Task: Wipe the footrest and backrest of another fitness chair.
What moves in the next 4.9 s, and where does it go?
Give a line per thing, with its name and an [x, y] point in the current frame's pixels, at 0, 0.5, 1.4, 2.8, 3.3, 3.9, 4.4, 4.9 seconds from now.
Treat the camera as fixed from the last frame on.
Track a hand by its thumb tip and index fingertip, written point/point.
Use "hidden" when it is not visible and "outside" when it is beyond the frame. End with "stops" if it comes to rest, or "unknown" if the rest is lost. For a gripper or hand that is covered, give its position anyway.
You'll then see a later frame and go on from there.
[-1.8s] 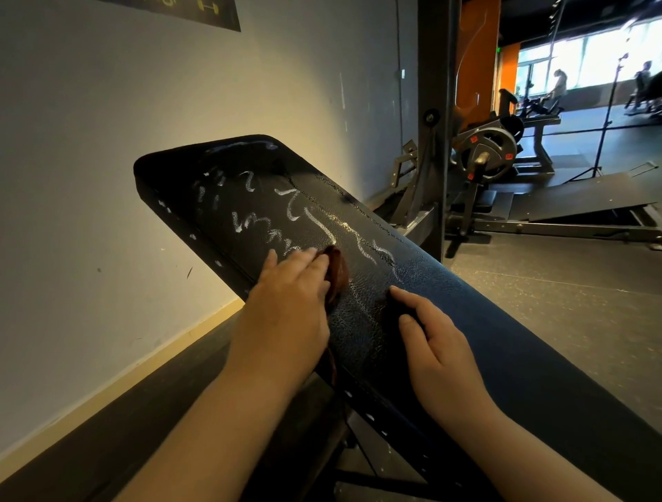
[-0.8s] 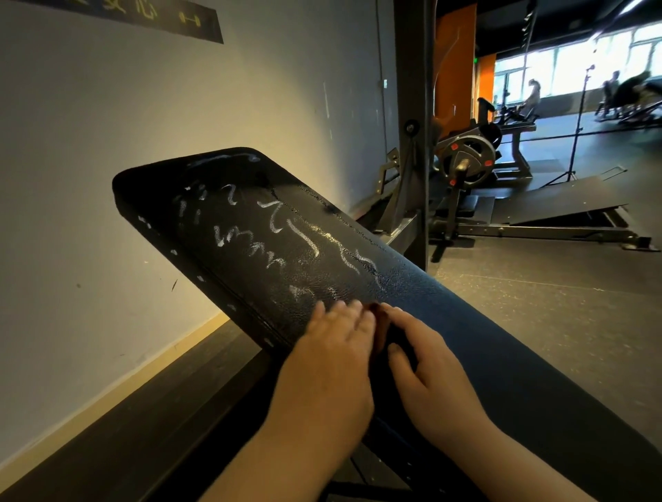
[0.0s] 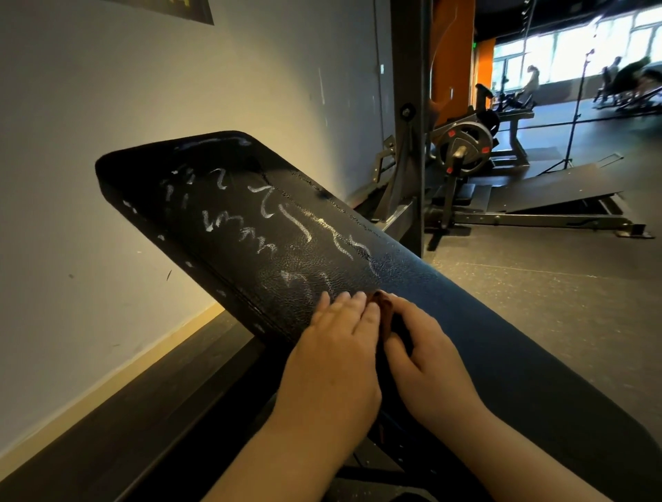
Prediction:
dark red cleaning cloth: [383, 314] [374, 318] [372, 314] [341, 287] [347, 284] [381, 261] [383, 253] [372, 261]
left hand: [360, 353]/[369, 311] [354, 358]/[363, 313] [350, 343]/[358, 299] [333, 304]/[327, 256] [334, 325]/[345, 268] [333, 322]/[347, 290] [356, 318]/[355, 294] [357, 318]/[357, 296]
right hand: [385, 333]/[373, 294] [389, 334]/[375, 295] [389, 336]/[375, 295] [389, 337]/[370, 297] [341, 295]/[361, 258] [383, 272]/[389, 235] [385, 269]/[390, 230] [381, 279]/[380, 238]

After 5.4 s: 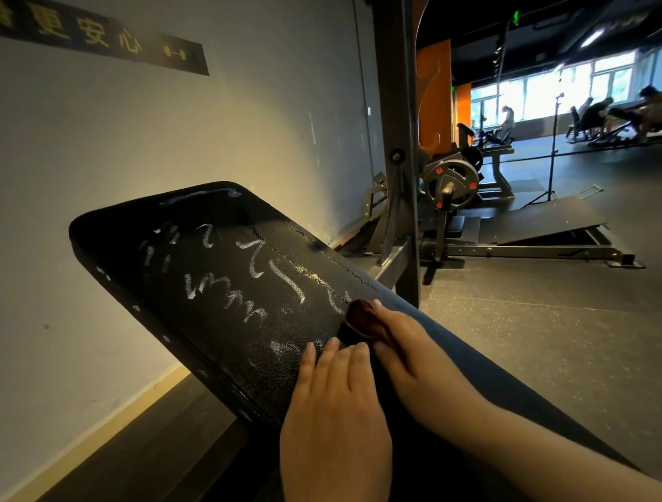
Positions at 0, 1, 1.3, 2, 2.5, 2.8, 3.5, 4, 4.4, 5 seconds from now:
dark red cleaning cloth: [364, 320] [391, 289] [359, 330] [403, 343] [402, 355] [436, 339] [414, 394] [439, 389] [408, 415] [365, 336]
left hand: [356, 393]/[352, 358] [357, 391]/[354, 356] [364, 388]/[364, 360] [374, 406]/[385, 396] [392, 418]/[399, 412] [391, 426]/[399, 415] [390, 429]/[400, 417] [399, 470]/[408, 439] outside/[384, 459] [327, 396]/[342, 368]
right hand: [375, 346]/[366, 300] [393, 301]/[386, 271] [376, 358]/[359, 314] [408, 370]/[398, 325] [416, 381]/[404, 334] [439, 356]/[430, 320] [435, 427]/[415, 368] [453, 416]/[437, 363] [427, 438]/[405, 382] [375, 355]/[367, 306]

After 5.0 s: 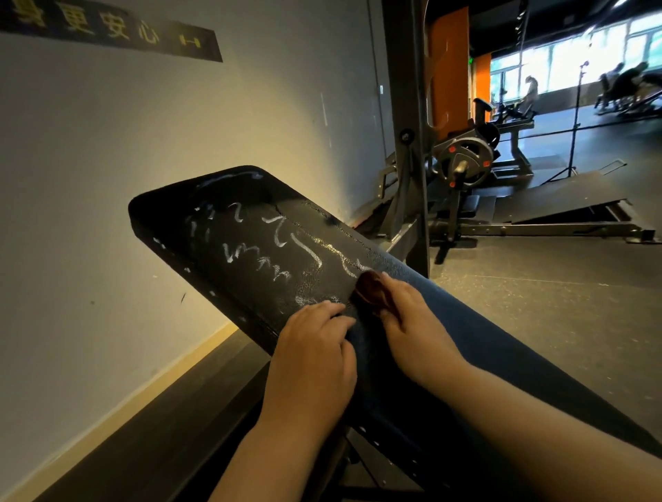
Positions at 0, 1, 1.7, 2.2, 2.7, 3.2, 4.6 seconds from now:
dark red cleaning cloth: [373, 292] [348, 278] [357, 262] [332, 293] [315, 281] [306, 278] [303, 273]
left hand: [342, 334]/[354, 314] [350, 317]/[364, 312] [353, 324]/[367, 323] [362, 341]/[343, 304] [300, 309]/[308, 279] [305, 315]/[309, 280] [298, 301]/[299, 258]
right hand: [382, 307]/[375, 267] [357, 292]/[347, 263] [363, 276]/[356, 248] unknown

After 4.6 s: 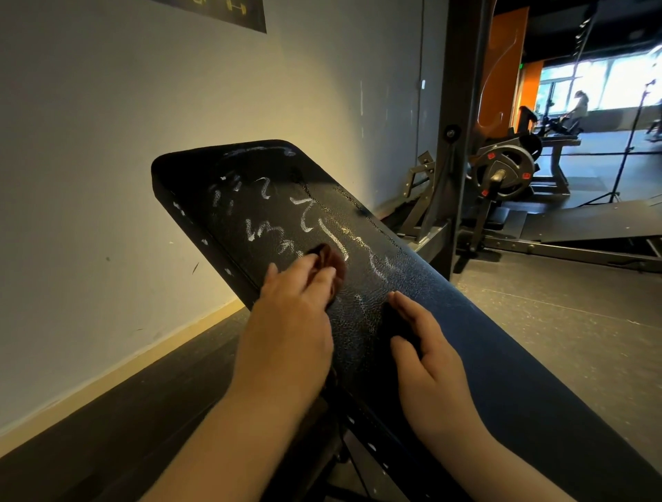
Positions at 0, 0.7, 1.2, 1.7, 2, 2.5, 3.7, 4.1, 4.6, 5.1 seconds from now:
dark red cleaning cloth: [329, 267] [358, 270] [371, 285] [394, 312] [360, 290] [358, 303] [368, 295] [338, 294] [317, 307] [327, 313]
left hand: [319, 298]/[327, 250] [342, 295]/[361, 247] [371, 351]/[381, 297] [385, 343]/[408, 290] [356, 336]/[370, 285] [332, 357]/[355, 293] [333, 366]/[360, 340] [305, 345]/[319, 312] [298, 337]/[304, 297] [310, 342]/[314, 301]
right hand: [395, 336]/[391, 290] [406, 326]/[403, 288] [399, 331]/[398, 290] [402, 335]/[400, 293] [396, 337]/[394, 295] [352, 312]/[373, 259] [373, 293]/[362, 272] [346, 291]/[331, 269] [327, 315]/[305, 288] [347, 324]/[322, 283]

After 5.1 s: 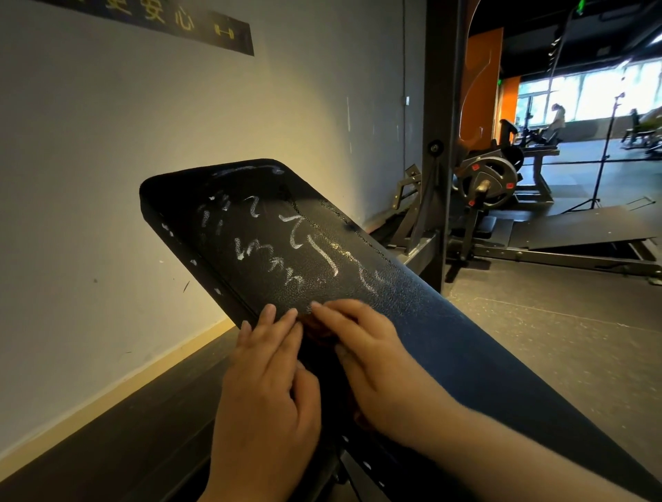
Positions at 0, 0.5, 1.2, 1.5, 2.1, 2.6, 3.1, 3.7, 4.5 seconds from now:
dark red cleaning cloth: [318, 329] [362, 305] [355, 327] [375, 308] [409, 303] [461, 315] [473, 332] [423, 337] [385, 321]
left hand: [301, 360]/[305, 318] [331, 366]/[334, 331] [341, 372]/[343, 337] [371, 366]/[371, 347] [387, 349]/[376, 333] [384, 360]/[373, 335] [392, 359]/[377, 334] [394, 357]/[376, 338] [366, 380]/[365, 344]
right hand: [338, 340]/[312, 300] [380, 315]/[360, 278] [372, 343]/[348, 303] [385, 327]/[372, 287] [426, 317]/[412, 279] [470, 321]/[461, 289] [480, 336]/[471, 304] [437, 355]/[423, 310] [398, 336]/[376, 299]

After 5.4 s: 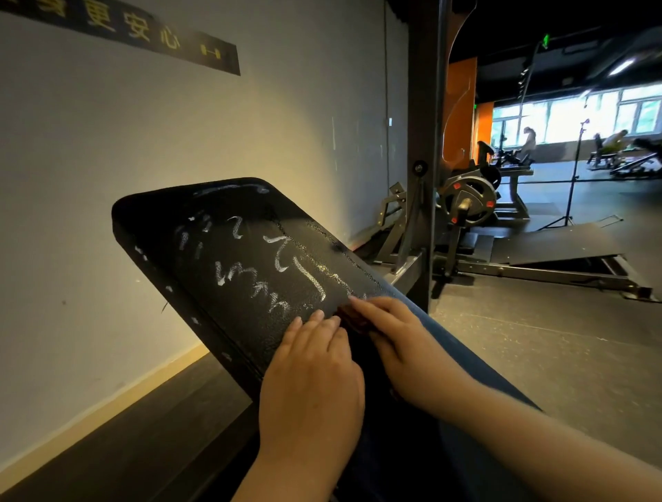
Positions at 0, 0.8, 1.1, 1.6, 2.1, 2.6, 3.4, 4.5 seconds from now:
dark red cleaning cloth: [354, 318] [358, 311] [370, 305] [372, 285] [366, 280] [348, 322] [339, 333] [303, 377]
left hand: [345, 359]/[340, 341] [344, 363]/[340, 346] [347, 366]/[340, 348] [347, 364]/[339, 345] [347, 369]/[341, 350] [347, 365]/[344, 348] [351, 400]/[355, 375] [294, 399]/[293, 342]
right hand: [370, 331]/[347, 294] [379, 327]/[356, 288] [383, 320]/[371, 282] [386, 295]/[375, 263] [378, 292]/[366, 260] [369, 342]/[345, 303] [361, 353]/[338, 311] [326, 394]/[294, 350]

